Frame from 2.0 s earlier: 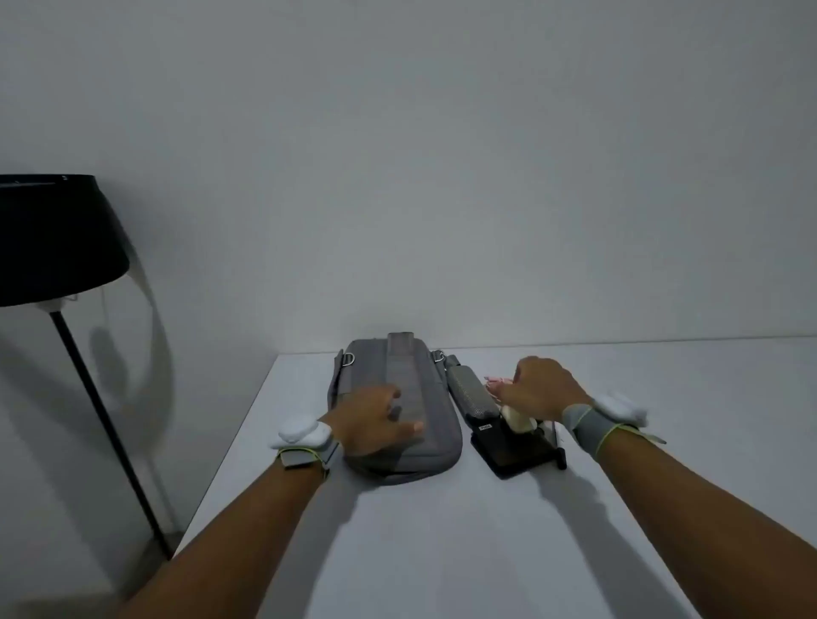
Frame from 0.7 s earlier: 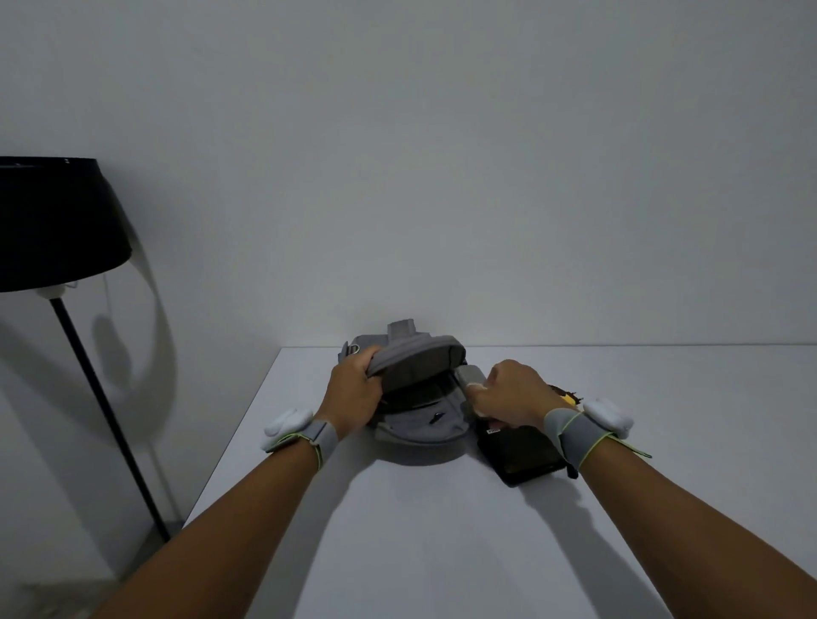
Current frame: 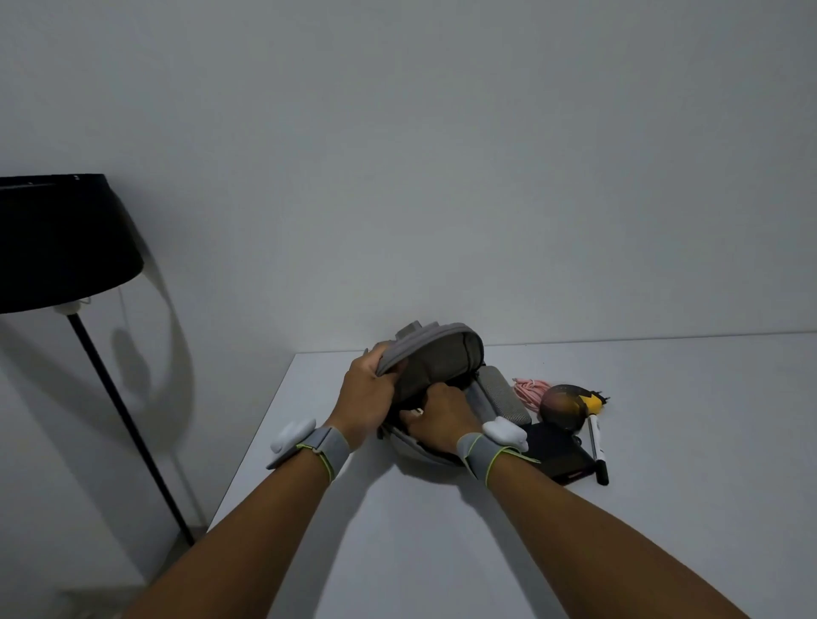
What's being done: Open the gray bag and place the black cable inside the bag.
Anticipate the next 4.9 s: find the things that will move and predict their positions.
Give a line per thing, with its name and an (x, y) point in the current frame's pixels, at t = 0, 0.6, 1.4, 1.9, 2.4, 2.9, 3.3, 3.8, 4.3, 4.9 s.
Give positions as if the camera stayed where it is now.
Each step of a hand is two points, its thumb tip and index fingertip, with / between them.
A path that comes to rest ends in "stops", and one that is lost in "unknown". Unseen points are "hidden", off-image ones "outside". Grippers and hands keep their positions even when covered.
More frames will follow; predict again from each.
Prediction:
coiled black cable: (564, 405) (564, 405) (559, 406) (556, 407) (564, 407) (537, 381) (475, 409) (412, 430) (402, 440) (407, 436)
right hand: (400, 412)/(417, 421) (400, 416)/(415, 418) (474, 380)/(487, 382) (556, 406)/(569, 394) (563, 392)/(583, 394) (546, 359)/(570, 380) (499, 387)/(499, 399) (430, 415)/(427, 423) (405, 433)/(428, 436) (427, 418)/(449, 424)

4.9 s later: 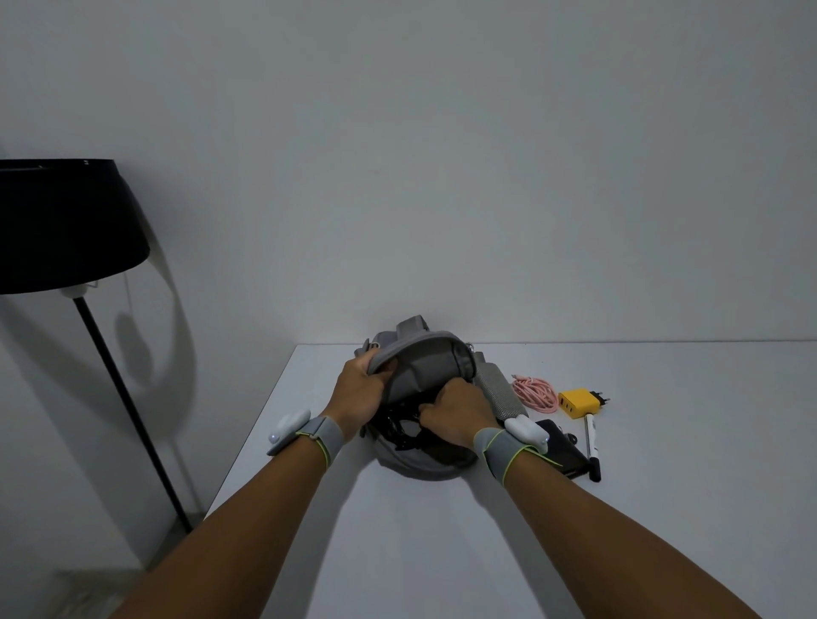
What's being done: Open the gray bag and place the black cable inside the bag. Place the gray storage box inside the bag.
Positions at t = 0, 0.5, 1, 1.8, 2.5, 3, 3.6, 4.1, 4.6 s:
gray storage box: (498, 389) (498, 389) (497, 378) (516, 369) (519, 409) (452, 402) (425, 395) hidden hidden
right hand: (425, 410)/(446, 417) (478, 369)/(496, 381) (490, 395)/(511, 394) (496, 381)/(514, 393) (482, 394)/(506, 412) (426, 393)/(449, 395) (416, 402)/(431, 404) (420, 400)/(435, 402) (422, 395)/(441, 402)

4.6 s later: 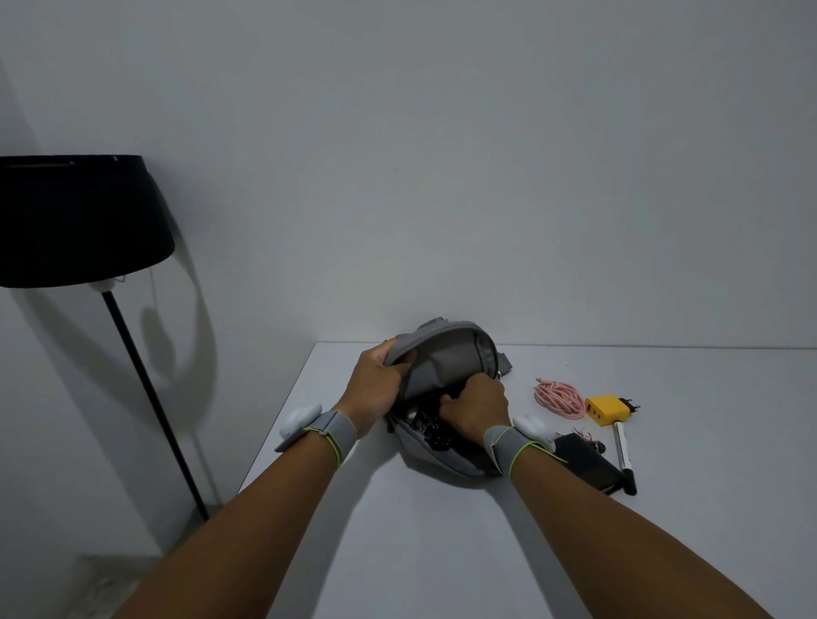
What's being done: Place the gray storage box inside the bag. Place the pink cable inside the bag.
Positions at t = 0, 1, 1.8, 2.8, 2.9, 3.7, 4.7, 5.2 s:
coiled pink cable: (559, 398) hidden (544, 397) (477, 393) (468, 396) (451, 399) (460, 416) (460, 416)
right hand: (445, 398)/(464, 406) (543, 380)/(559, 385) (551, 413)/(559, 407) (481, 399)/(486, 395) (473, 402)/(478, 399) (461, 403)/(470, 398) (478, 389)/(500, 391) (534, 422)/(563, 419)

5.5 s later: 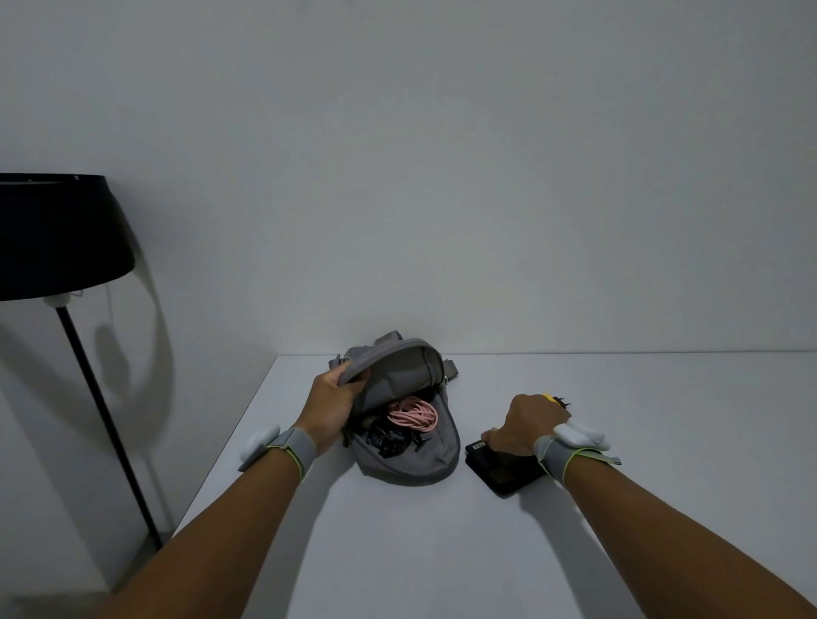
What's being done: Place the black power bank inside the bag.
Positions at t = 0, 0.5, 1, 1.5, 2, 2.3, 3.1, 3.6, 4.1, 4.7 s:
gray sling bag: (400, 408) (401, 406) (404, 408) (403, 406) (402, 400) (404, 399) (399, 402) (392, 405) (383, 409) (387, 409)
black power bank: (504, 465) (511, 468) (506, 457) (496, 433) (451, 405) (419, 410) (394, 396) (379, 396) hidden hidden
right hand: (489, 428)/(518, 427) (490, 438)/(524, 437) (484, 416)/(516, 428) (484, 398)/(509, 417) (465, 378)/(479, 393) (438, 382)/(446, 397) (388, 408)/(411, 406) (385, 411)/(399, 422) (378, 405)/(396, 418) (394, 398)/(413, 418)

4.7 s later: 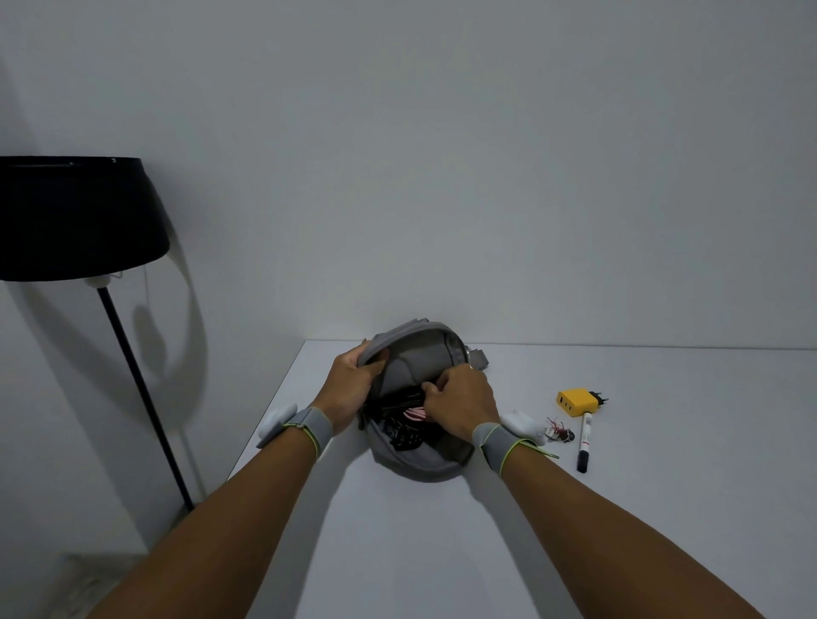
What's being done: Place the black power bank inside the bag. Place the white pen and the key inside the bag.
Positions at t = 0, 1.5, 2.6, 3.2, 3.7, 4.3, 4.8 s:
white pen with black cap: (585, 442) hidden (476, 388) (455, 392) hidden hidden hidden
right hand: (424, 387)/(443, 408) (579, 440)/(588, 440) (484, 411)/(490, 411) (458, 405)/(470, 399) (454, 398)/(462, 398) (451, 401)/(449, 402) (449, 395)/(453, 400)

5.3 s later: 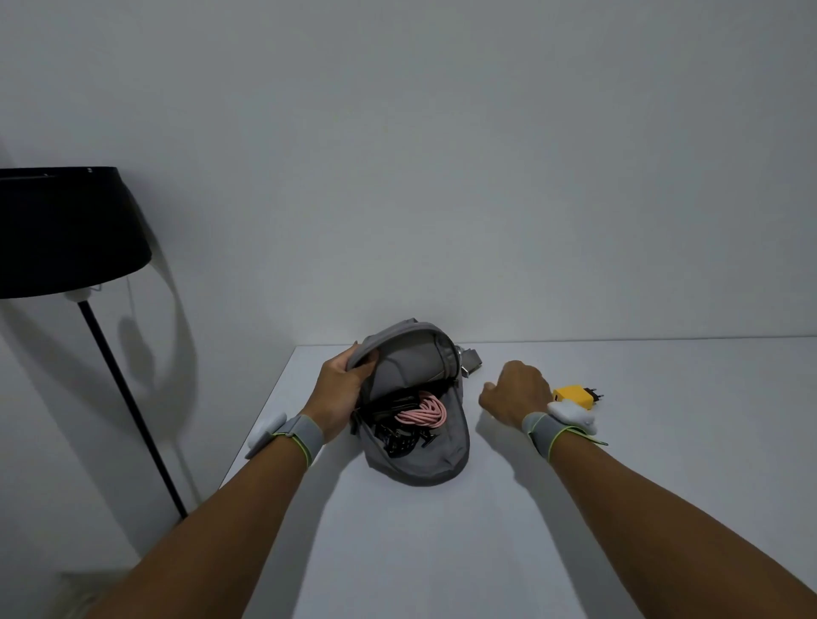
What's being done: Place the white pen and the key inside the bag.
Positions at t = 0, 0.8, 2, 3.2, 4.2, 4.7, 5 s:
gray sling bag: (410, 401) (428, 400) (431, 402) (429, 403) (425, 403) (429, 397) (432, 391)
keys on a ring: (543, 429) (531, 425) (546, 410) (439, 446) (444, 457) (446, 443) (446, 443)
left hand: (376, 353)/(385, 346) (394, 352)/(400, 346) (398, 357)/(402, 348) (397, 357)/(402, 348) (394, 359)/(399, 350) (393, 349)/(399, 343) (398, 343)/(404, 339)
right hand: (489, 382)/(503, 387) (537, 422)/(562, 419) (548, 417)/(562, 418) (433, 435)/(445, 430) (438, 434)/(455, 410) (466, 388)/(484, 383) (513, 375)/(531, 376)

